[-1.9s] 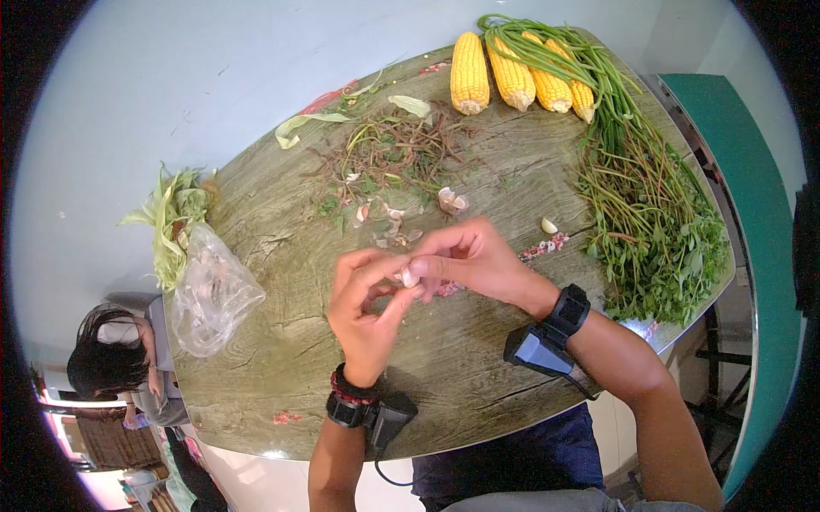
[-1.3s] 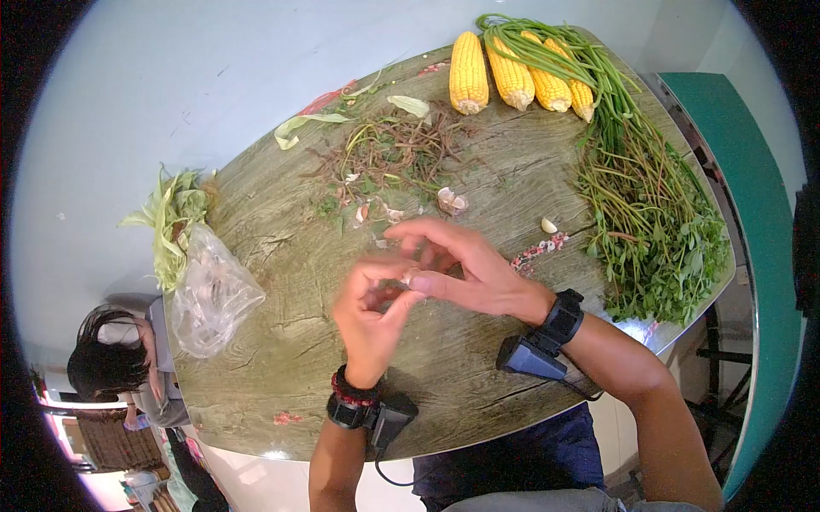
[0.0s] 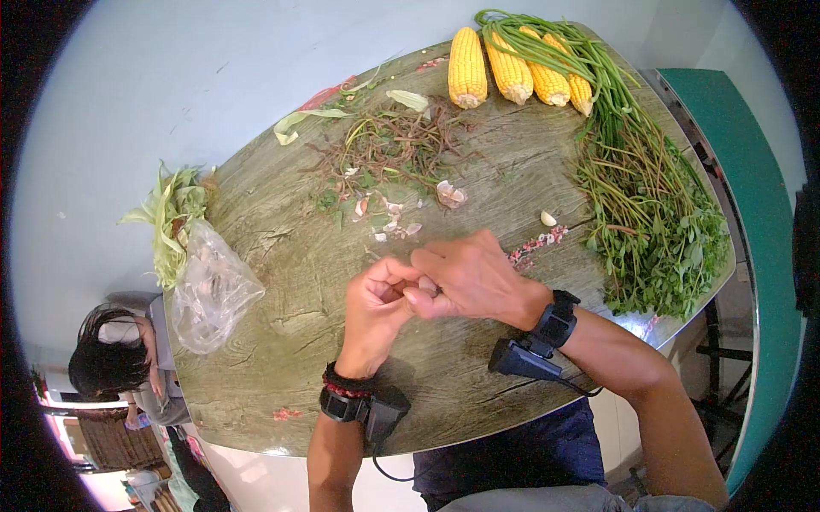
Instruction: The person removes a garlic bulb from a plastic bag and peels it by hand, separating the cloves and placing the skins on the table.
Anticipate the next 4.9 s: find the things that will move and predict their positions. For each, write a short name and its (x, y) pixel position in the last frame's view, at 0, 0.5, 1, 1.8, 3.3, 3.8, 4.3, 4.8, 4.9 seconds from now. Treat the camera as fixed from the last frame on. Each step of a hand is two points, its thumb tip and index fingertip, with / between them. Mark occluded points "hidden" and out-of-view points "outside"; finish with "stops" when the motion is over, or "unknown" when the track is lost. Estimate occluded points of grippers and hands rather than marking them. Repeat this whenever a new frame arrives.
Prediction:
left hand: (428, 289)/(419, 276) (409, 274)/(397, 257) (409, 280)/(408, 242) (429, 300)/(435, 272) (426, 286)/(430, 275) (415, 277)/(400, 239) (397, 276)/(395, 258) stops
right hand: (412, 290)/(437, 272) (408, 274)/(405, 266) (408, 276)/(412, 271) (401, 317)/(418, 264) (409, 290)/(426, 266) (411, 255)/(396, 260) (408, 250)/(414, 264) stops

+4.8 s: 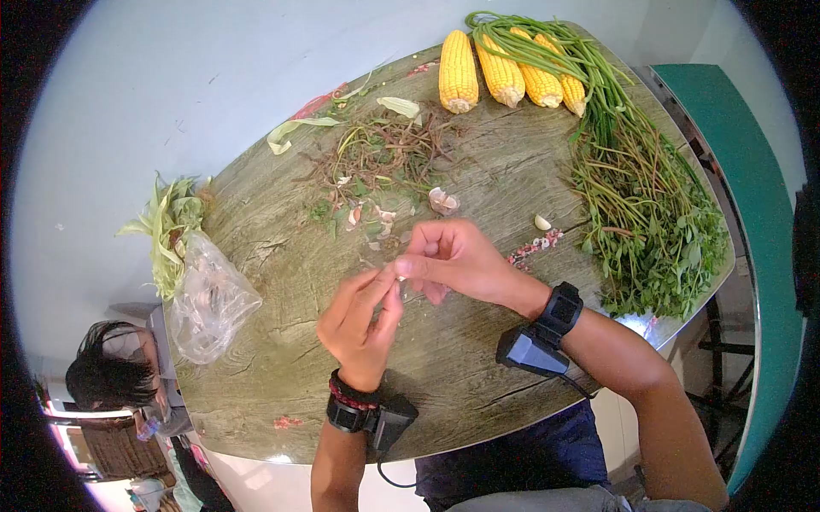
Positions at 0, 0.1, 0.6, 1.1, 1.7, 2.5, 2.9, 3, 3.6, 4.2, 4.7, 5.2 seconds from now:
small garlic clove: (401, 273) (401, 273) (403, 272) (401, 278) (400, 283) (396, 264) (397, 271) (397, 272) (401, 269) (400, 271) (400, 256) (395, 277)
left hand: (390, 288)/(387, 270) (389, 287)/(387, 271) (391, 285)/(387, 273) (396, 287)/(388, 281) (365, 273)/(357, 270) (385, 280)/(383, 268) (387, 285)/(385, 277) (390, 286)/(383, 279) (392, 283)/(389, 265) (387, 280)/(389, 269) (389, 280)/(384, 262) (385, 278)/(378, 277)
right hand: (397, 264)/(410, 271) (397, 264)/(410, 271) (398, 259)/(410, 271) (395, 271)/(412, 276) (399, 276)/(408, 289) (399, 261)/(403, 269) (397, 267)/(405, 273) (396, 266)/(403, 275) (398, 261)/(410, 271) (396, 263)/(410, 270) (401, 251)/(410, 263) (394, 271)/(401, 278)

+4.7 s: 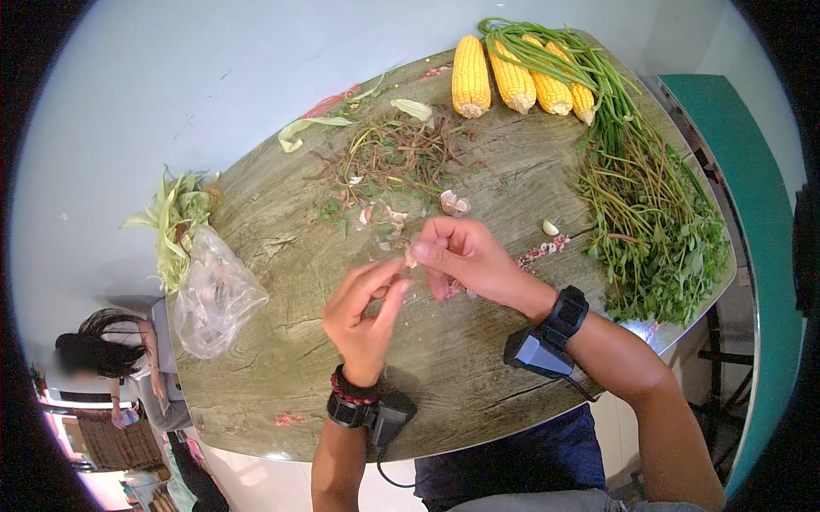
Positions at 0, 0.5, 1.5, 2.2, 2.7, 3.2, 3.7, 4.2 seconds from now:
small garlic clove: (411, 256) (406, 276) (406, 262) (405, 263) (406, 259) (405, 263) (405, 274) (406, 287)
left hand: (400, 280)/(395, 262) (396, 277)/(389, 276) (388, 269)/(384, 259) (394, 275)/(392, 261) (393, 277)/(391, 263) (393, 277)/(389, 267) (393, 280)/(384, 276) (384, 275)/(376, 271)
right hand: (413, 251)/(421, 263) (406, 271)/(412, 278) (411, 261)/(408, 267) (409, 260)/(413, 267) (411, 258)/(412, 262) (408, 262)/(411, 266) (407, 270)/(409, 276) (407, 284)/(408, 291)

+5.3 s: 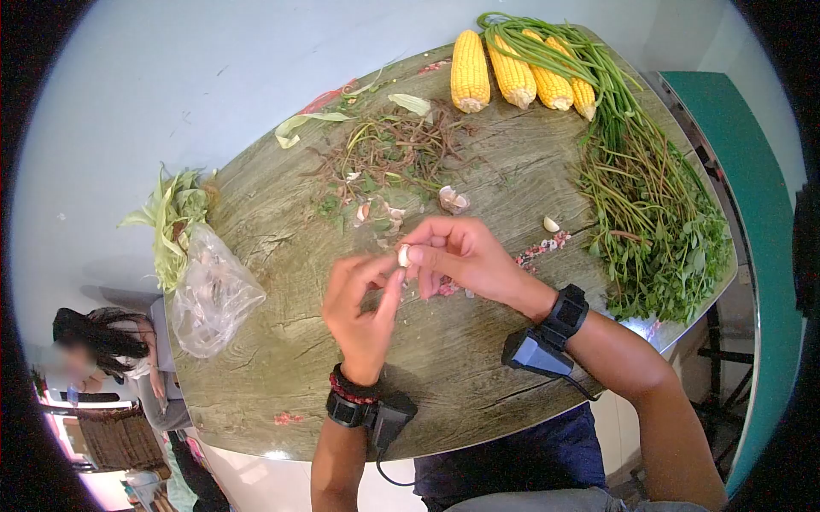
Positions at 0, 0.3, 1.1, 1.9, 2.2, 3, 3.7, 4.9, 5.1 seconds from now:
small garlic clove: (405, 256) (405, 258) (402, 271) (402, 275) (404, 258) (404, 260) (404, 259) (404, 268) (403, 274)
left hand: (397, 273)/(392, 258) (394, 273)/(391, 261) (386, 276)/(381, 271) (380, 269)/(376, 266) (385, 274)/(377, 254) (395, 279)/(389, 264) (390, 278)/(391, 264) (387, 278)/(384, 273) (384, 277)/(378, 271)
right hand: (409, 251)/(401, 257) (409, 255)/(404, 261) (407, 268)/(402, 271) (406, 273)/(393, 274) (411, 256)/(397, 253) (408, 268)/(395, 253) (410, 265)/(397, 250) (407, 276)/(396, 260) (406, 282)/(394, 268)

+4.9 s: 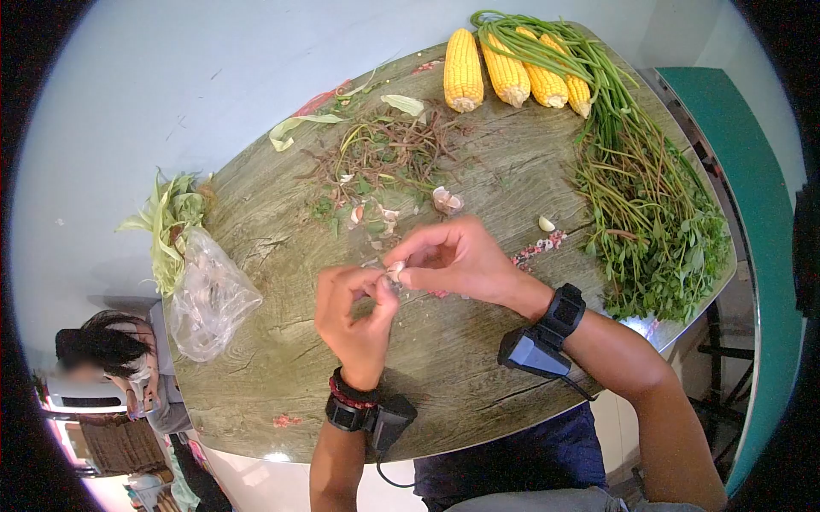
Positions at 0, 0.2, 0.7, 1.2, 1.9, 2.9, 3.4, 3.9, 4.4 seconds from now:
left hand: (381, 281)/(378, 276) (378, 279)/(372, 274) (359, 271)/(354, 270) (383, 276)/(374, 257) (385, 278)/(382, 261) (382, 275)/(380, 262) (386, 281)/(378, 279) (378, 281)/(371, 279) (368, 273)/(365, 273)
right hand: (401, 278)/(390, 263) (400, 285)/(388, 271) (402, 286)/(384, 261) (402, 259)/(390, 245) (403, 266)/(392, 254) (403, 268)/(396, 251) (402, 277)/(395, 263) (404, 289)/(393, 273) (400, 278)/(385, 247)

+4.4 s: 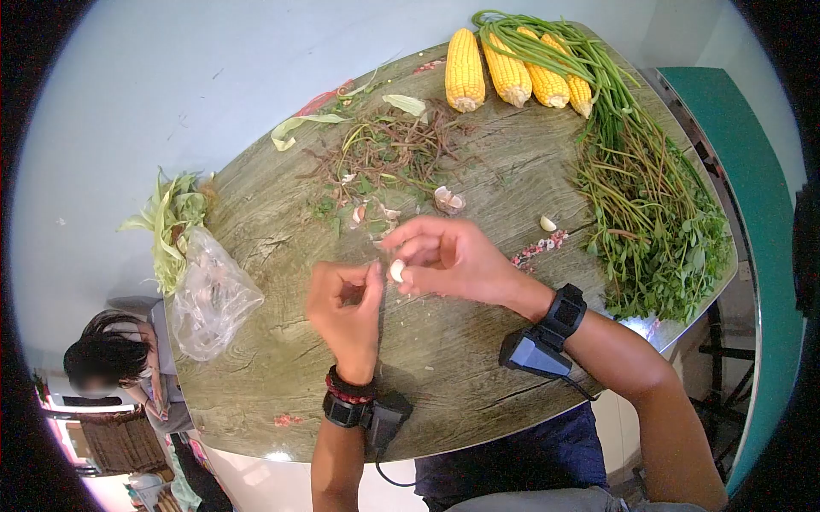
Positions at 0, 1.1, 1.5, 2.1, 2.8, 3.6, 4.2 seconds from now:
left hand: (369, 273)/(367, 272) (382, 276)/(381, 258) (384, 279)/(380, 271) (377, 277)/(370, 271) (369, 273)/(365, 265) (384, 276)/(378, 260) (383, 278)/(382, 262)
right hand: (401, 277)/(387, 247) (404, 264)/(399, 252) (403, 267)/(401, 253) (406, 283)/(397, 266) (406, 266)/(390, 253) (401, 260)/(396, 246) (404, 266)/(398, 252)

